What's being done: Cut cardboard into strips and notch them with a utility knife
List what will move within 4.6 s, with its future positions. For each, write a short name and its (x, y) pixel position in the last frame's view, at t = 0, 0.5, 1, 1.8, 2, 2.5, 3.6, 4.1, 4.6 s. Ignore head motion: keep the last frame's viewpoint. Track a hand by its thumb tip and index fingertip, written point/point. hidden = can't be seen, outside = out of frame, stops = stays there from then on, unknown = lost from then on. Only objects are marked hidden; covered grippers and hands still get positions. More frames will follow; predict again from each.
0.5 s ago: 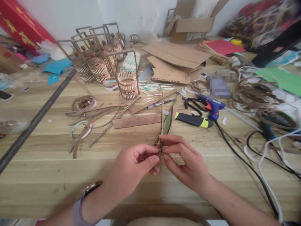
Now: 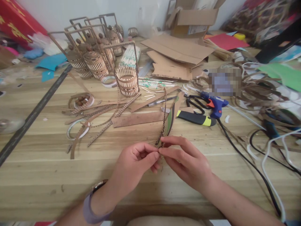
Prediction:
narrow cardboard strip with green print: (165, 121) (163, 121) (161, 121) (161, 121) (160, 121) (159, 122) (157, 123) stops
left hand: (162, 153)/(160, 158) (163, 153)/(158, 155) (162, 153)/(158, 157) (159, 153)/(155, 159) (159, 154)/(154, 160) (159, 153)/(153, 160) (158, 153)/(155, 159) (156, 155)/(155, 160) (155, 155)/(156, 159)
right hand: (167, 153)/(158, 152) (167, 151)/(163, 153) (165, 152)/(157, 150) (163, 147)/(156, 149) (163, 147)/(155, 148) (159, 151)/(155, 151) (158, 148)/(157, 153) (158, 148)/(158, 153) (161, 147)/(159, 152)

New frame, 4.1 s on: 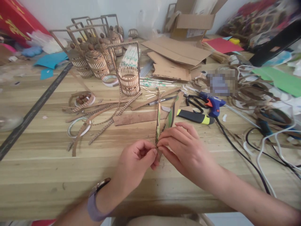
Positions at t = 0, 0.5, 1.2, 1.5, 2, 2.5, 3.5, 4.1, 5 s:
narrow cardboard strip with green print: (159, 120) (159, 119) (159, 119) (158, 119) (157, 118) (155, 118) (158, 119) (159, 109) (184, 118)
left hand: (158, 151)/(158, 156) (158, 151)/(158, 156) (157, 150)/(158, 156) (158, 152)/(159, 157) (158, 151)/(159, 156) (157, 151)/(158, 155) (157, 153)/(156, 157) (153, 150)/(158, 156) (156, 149)/(162, 144)
right hand: (161, 143)/(160, 149) (163, 143)/(162, 148) (163, 144)/(160, 148) (163, 143)/(162, 149) (166, 142)/(166, 150) (163, 144)/(161, 148) (166, 143)/(168, 153) (161, 141)/(159, 145) (160, 148)/(159, 150)

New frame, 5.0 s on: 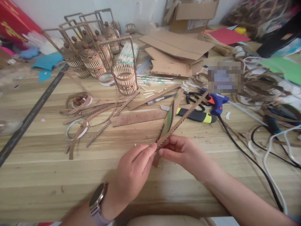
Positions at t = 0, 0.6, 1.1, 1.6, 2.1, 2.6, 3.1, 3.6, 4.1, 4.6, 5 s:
narrow cardboard strip with green print: (182, 119) (184, 117) (190, 113) (190, 119) (192, 121) (194, 114) (159, 117) (156, 108) (158, 112) (157, 109) (159, 116)
left hand: (153, 152)/(159, 147) (154, 156)/(159, 148) (157, 158)/(161, 150) (157, 156)/(163, 151) (153, 152)/(162, 151) (154, 143)/(154, 151) (154, 150)/(159, 154) (155, 153)/(162, 153) (159, 154)/(164, 154) (160, 150)/(160, 158) (159, 147)/(160, 158)
right hand: (157, 151)/(157, 152) (159, 153)/(159, 155) (159, 158)/(160, 161) (160, 157)/(154, 157) (165, 156)/(159, 159) (164, 146)/(166, 155) (159, 149)/(158, 149) (161, 147)/(161, 153) (164, 146)/(166, 151) (162, 145)/(163, 153) (164, 143)/(165, 150)

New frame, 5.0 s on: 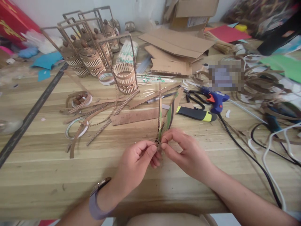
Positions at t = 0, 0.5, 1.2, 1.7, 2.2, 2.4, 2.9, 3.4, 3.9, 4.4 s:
narrow cardboard strip with green print: (160, 114) (156, 108) (151, 108) (152, 112) (154, 114) stops
black and yellow utility knife: (194, 113) (194, 113) (194, 113) (189, 115) (187, 133) (185, 157) (171, 154) (175, 154) (174, 156) (179, 168)
left hand: (159, 145)/(161, 156) (150, 140)/(150, 145) (149, 136)/(147, 144) (151, 136)/(148, 146) (151, 138)/(152, 146) (152, 140)/(155, 141) (148, 139)/(152, 145) (149, 140)/(153, 145) (150, 143)/(156, 146) (150, 143)/(153, 152)
right hand: (165, 142)/(166, 148) (199, 110)/(196, 112) (197, 100)/(195, 94) (187, 119)/(181, 111) unknown

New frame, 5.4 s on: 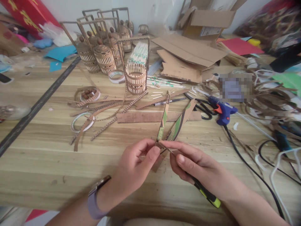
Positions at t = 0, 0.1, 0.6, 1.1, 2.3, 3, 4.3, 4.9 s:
narrow cardboard strip with green print: (164, 118) (165, 118) (168, 120) (159, 117) (164, 125) (157, 120) (172, 124) (173, 122)
black and yellow utility knife: (195, 180) (195, 180) (199, 176) (192, 164) (190, 165) (183, 166) (186, 162) (187, 163)
left hand: (158, 147)/(160, 154) (158, 147)/(161, 158) (156, 147)/(157, 160) (151, 141)/(156, 147) (163, 158)/(165, 165) (145, 134)/(147, 146) (153, 141)/(154, 155) (153, 144)/(151, 159)
right hand: (177, 154)/(156, 145) (176, 154)/(155, 146) (183, 150)/(160, 139) (174, 160)/(167, 144) (172, 155)/(170, 161) (174, 167)/(174, 158) (168, 157)/(155, 138) (169, 159)/(155, 141)

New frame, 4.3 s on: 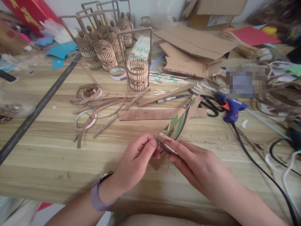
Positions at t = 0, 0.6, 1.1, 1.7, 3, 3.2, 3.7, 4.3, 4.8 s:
narrow cardboard strip with green print: (176, 122) (177, 120) (175, 118) (172, 118) (171, 123) (170, 123) (168, 126) stops
black and yellow utility knife: (190, 162) (191, 162) (192, 164) (192, 166) (194, 170) stops
left hand: (155, 139)/(157, 153) (156, 142)/(154, 158) (158, 146)/(156, 160) (161, 148)/(162, 158) (169, 157)/(170, 162) (169, 158)/(169, 167) (165, 160)/(171, 166) (164, 156)/(168, 162) (166, 158)/(169, 164)
right hand: (171, 155)/(158, 137) (172, 157)/(158, 139) (171, 157)/(157, 138) (173, 157)/(158, 137) (175, 155)/(172, 156) (175, 155)/(175, 162) (176, 158)/(176, 165) (174, 157)/(171, 161) (179, 155)/(178, 163)

